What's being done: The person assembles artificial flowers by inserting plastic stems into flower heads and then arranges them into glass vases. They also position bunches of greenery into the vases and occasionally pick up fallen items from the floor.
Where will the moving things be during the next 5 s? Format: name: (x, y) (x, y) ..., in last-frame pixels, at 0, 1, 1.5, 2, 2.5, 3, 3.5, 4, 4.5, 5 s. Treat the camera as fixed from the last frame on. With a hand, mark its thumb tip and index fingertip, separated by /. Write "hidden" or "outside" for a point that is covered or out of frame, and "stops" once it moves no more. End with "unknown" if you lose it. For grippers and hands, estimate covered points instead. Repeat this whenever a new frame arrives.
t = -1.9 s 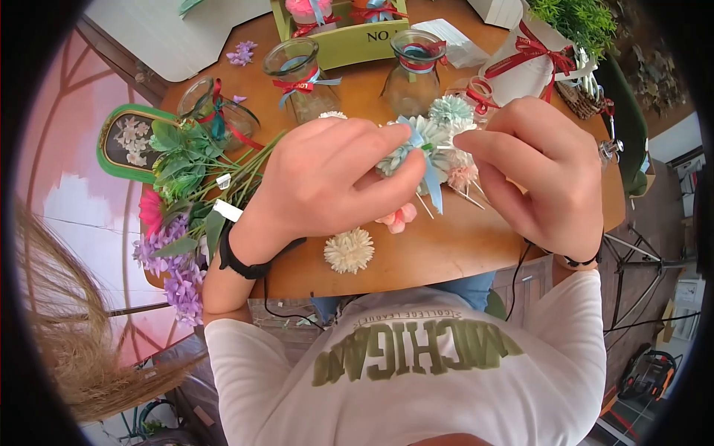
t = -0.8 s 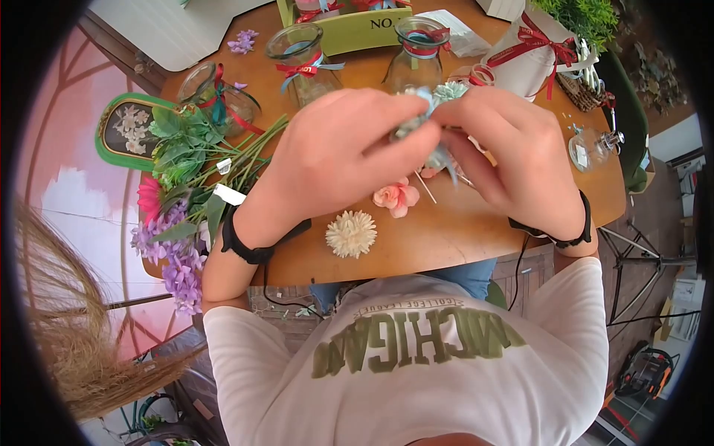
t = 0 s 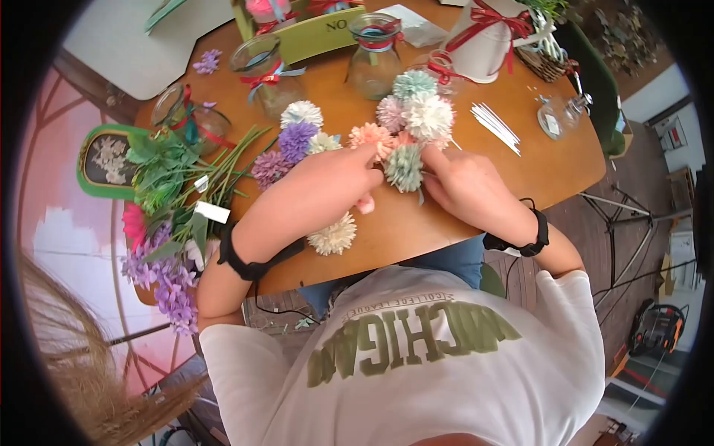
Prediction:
pink flower head: (365, 203) (353, 141) (348, 169) (353, 117) (330, 106) (342, 98) (360, 97) (390, 132) (398, 130) (394, 125)
pale cream-green flower head with blue ribbon: (324, 144) (324, 144) (324, 144) (324, 144) (324, 144) hidden hidden hidden (333, 155) (311, 158)
white plastic stem: hidden hidden hidden (486, 68) (408, 101) (399, 105) (398, 110) hidden hidden hidden
left hand: (365, 201)/(356, 189) (354, 146)/(369, 132) (359, 172)/(355, 160) (360, 120)/(368, 103) (347, 108)/(346, 85) (353, 114)/(358, 93) (365, 123)/(375, 101) (377, 146)/(374, 95) (325, 163)/(332, 137) (298, 161)/(305, 142)
right hand: (431, 176)/(435, 163) (507, 120)/(510, 119) (508, 125)/(512, 125) (502, 88)/(498, 74) (425, 100)/(423, 89) (424, 105)/(418, 96) (413, 106)/(410, 91) (435, 61)/(449, 50) (411, 188)/(390, 174) (394, 171)/(389, 163)

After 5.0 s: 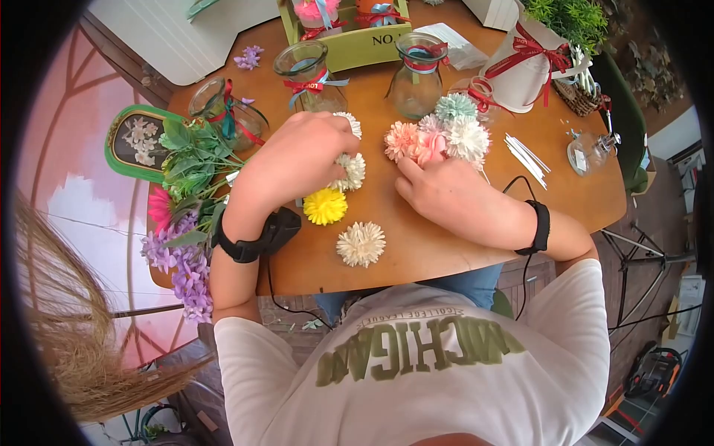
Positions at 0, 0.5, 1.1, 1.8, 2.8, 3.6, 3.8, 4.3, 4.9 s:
pink flower head: (431, 148) (420, 164) stops
pale cream-green flower head with blue ribbon: (348, 171) (381, 125) (398, 135) (394, 123) (391, 117) (415, 112) (435, 137) (432, 139) (428, 140)
white plastic stem: hidden hidden hidden (486, 101) (415, 125) (437, 128) (445, 176) (440, 185) (439, 185)
left hand: (334, 171)/(343, 154) (362, 139)/(372, 114) (381, 142)/(395, 125) (382, 132)/(384, 116) (385, 127)/(376, 113) (401, 140)/(413, 121) (413, 155)/(442, 144) (417, 176)/(453, 143) (344, 165)/(350, 128)
right hand: (426, 193)/(422, 185) (530, 116)/(533, 118) (528, 151)/(532, 152) (500, 115)/(498, 99) (438, 140)/(442, 131) (477, 95)/(476, 59) (501, 78)/(505, 64) (503, 86)/(508, 70) (538, 162)/(541, 152)

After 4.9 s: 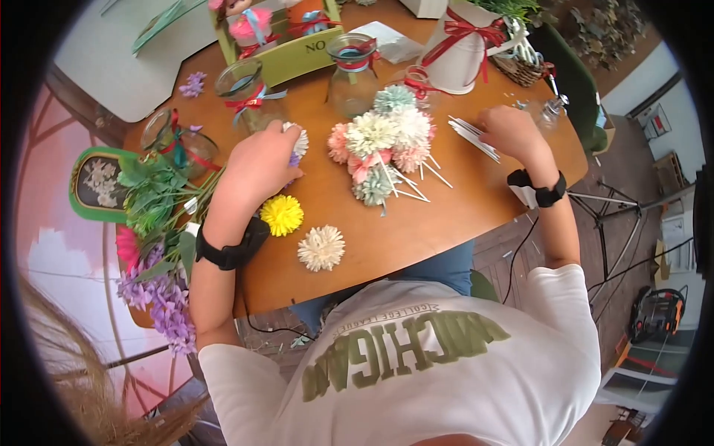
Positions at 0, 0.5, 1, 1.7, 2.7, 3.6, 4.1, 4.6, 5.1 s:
purple flower head with blue ribbon: (293, 159) (302, 181) (282, 141) (294, 116) (301, 117) (333, 118) (374, 81) (376, 111) (375, 104)
white flower head with blue ribbon: (297, 140) (297, 140) (297, 140) (297, 140) (297, 140) (297, 140) (297, 140) (315, 167) (319, 132)
white plastic stem: hidden hidden hidden (346, 99) (343, 121) (379, 157) (391, 136) (392, 153) (392, 152)
left hand: (293, 174)/(293, 137) (301, 189)/(308, 158) (305, 132)/(293, 111) (315, 126)/(307, 101) (316, 125)/(309, 102) (327, 131)/(328, 96) (314, 142)/(305, 105) (306, 174)/(315, 149) (316, 137)/(314, 111)
right hand: (486, 137)/(487, 127) (480, 134)/(482, 132) (479, 120)/(480, 114) (378, 103)/(379, 95) (374, 128)/(380, 120) (359, 124)/(333, 60) (398, 88)/(387, 63) (391, 118)/(384, 96) (474, 129)/(474, 126)

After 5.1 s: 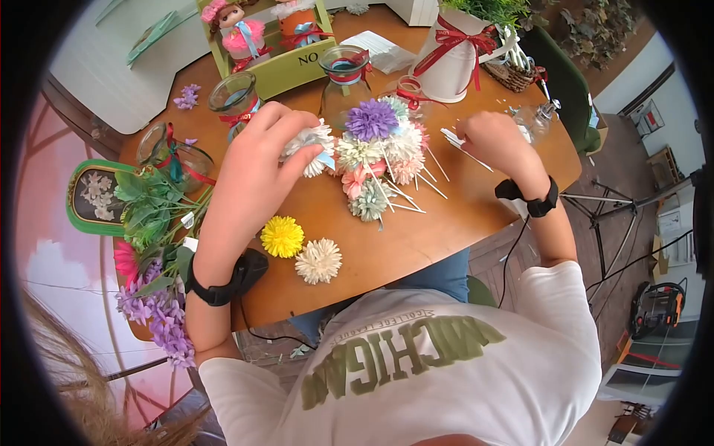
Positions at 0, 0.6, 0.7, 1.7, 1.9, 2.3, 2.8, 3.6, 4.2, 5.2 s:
white flower head with blue ribbon: (314, 147) (321, 153) (320, 152) (315, 139) (310, 133) (309, 132) (311, 134) (316, 174) (301, 175) (301, 175)
yellow flower head: (282, 236) (282, 236) (282, 236) (282, 236) (282, 236) (282, 236) (282, 236) (282, 236) (294, 236) (285, 109)
white plastic stem: hidden hidden hidden hidden (403, 98) (351, 131) (349, 133) (332, 209) stops
left hand: (311, 152)/(309, 127) (320, 156)/(319, 131) (318, 157)/(317, 131) (314, 145)/(308, 120) (313, 140)/(302, 110) (315, 142)/(300, 110) (314, 144)/(302, 115) (305, 179)/(316, 157) (292, 251)/(293, 216) (280, 132)/(284, 88)
right hand: (467, 138)/(467, 135) (464, 146)/(465, 146) (464, 141)/(463, 142) (462, 100)/(464, 93) (420, 107)/(413, 92) (374, 136)/(371, 127) (366, 144)/(371, 133) (453, 92)/(452, 79) (471, 135)/(471, 135) (456, 88)/(455, 80)

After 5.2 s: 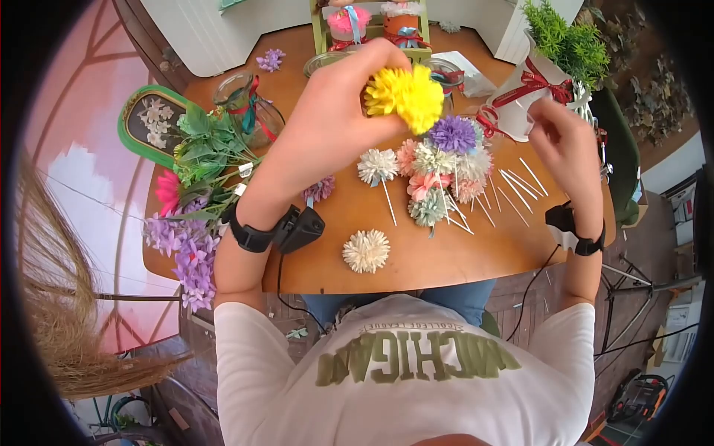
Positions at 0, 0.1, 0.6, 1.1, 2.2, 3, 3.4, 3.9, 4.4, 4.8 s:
yellow flower head: (405, 98) (403, 102) (417, 100) (424, 107) (430, 111) (395, 156) stops
beige flower head: (366, 251) (366, 251) (366, 251) (366, 251) (366, 251) (366, 251) (379, 263) (417, 172) (422, 170) (433, 177)
white plastic stem: hidden (517, 101) (470, 128) (450, 130) hidden hidden (396, 193) stops
left hand: (388, 117)/(404, 80) (378, 115)/(401, 83) (403, 75)/(411, 91) (416, 82)/(410, 100) (429, 128)/(416, 103) (397, 228)/(393, 192) (367, 270)/(379, 246) (402, 161)/(420, 148) (392, 181)/(413, 167) (400, 198)/(417, 192)
right hand: (536, 130)/(536, 122) (536, 120)/(534, 105) (501, 140)/(495, 124) (482, 142)/(480, 127) (469, 139)/(469, 127) (530, 193)/(532, 183) (516, 208)/(520, 207) (526, 184)/(528, 177) (502, 161)/(492, 145) (489, 162)/(485, 148)

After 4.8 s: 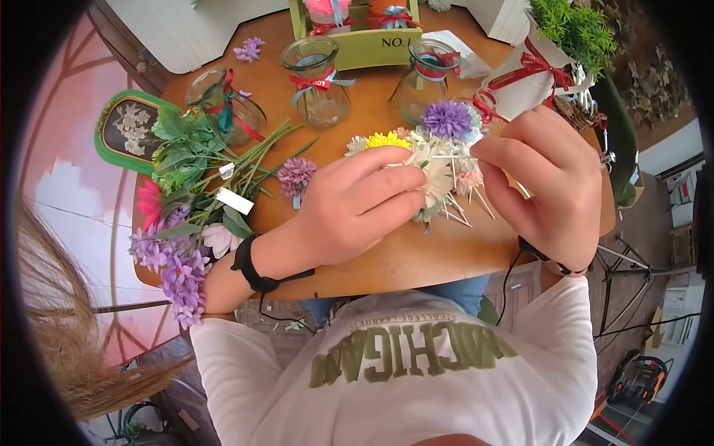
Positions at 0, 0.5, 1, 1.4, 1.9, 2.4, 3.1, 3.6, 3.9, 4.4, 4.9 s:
beige flower head: (430, 175) (422, 169) (422, 169) (413, 166) (407, 179) (388, 224) stops
mauve flower head with blue ribbon: (297, 177) (297, 177) (297, 177) (297, 177) (297, 177) (316, 172) (358, 161) (446, 99) (437, 98) (428, 77) (423, 74)
white plastic stem: (453, 157) (448, 168) (448, 169) (429, 171) (429, 200) (427, 229) stops
white plastic stem: hidden hidden hidden hidden hidden hidden hidden hidden (513, 165) (486, 114) (464, 103)
left hand: (393, 201)/(412, 196) (397, 205)/(405, 194) (397, 208)/(405, 196) (390, 210)/(400, 195) (384, 234)/(392, 220) (331, 202)/(338, 188) (341, 172)/(356, 143) (435, 115)/(464, 70) (427, 112)/(427, 64) (428, 101)/(419, 50) (421, 91)/(411, 47)
right hand: (495, 163)/(491, 149) (487, 169)/(484, 158) (487, 173)/(481, 160) (458, 182)/(448, 165) (477, 157)/(482, 129) (518, 165)/(520, 138) (517, 177)/(521, 174) (517, 183)/(516, 183) (534, 179)/(535, 174) (533, 152)/(529, 127) (510, 133)/(501, 121)

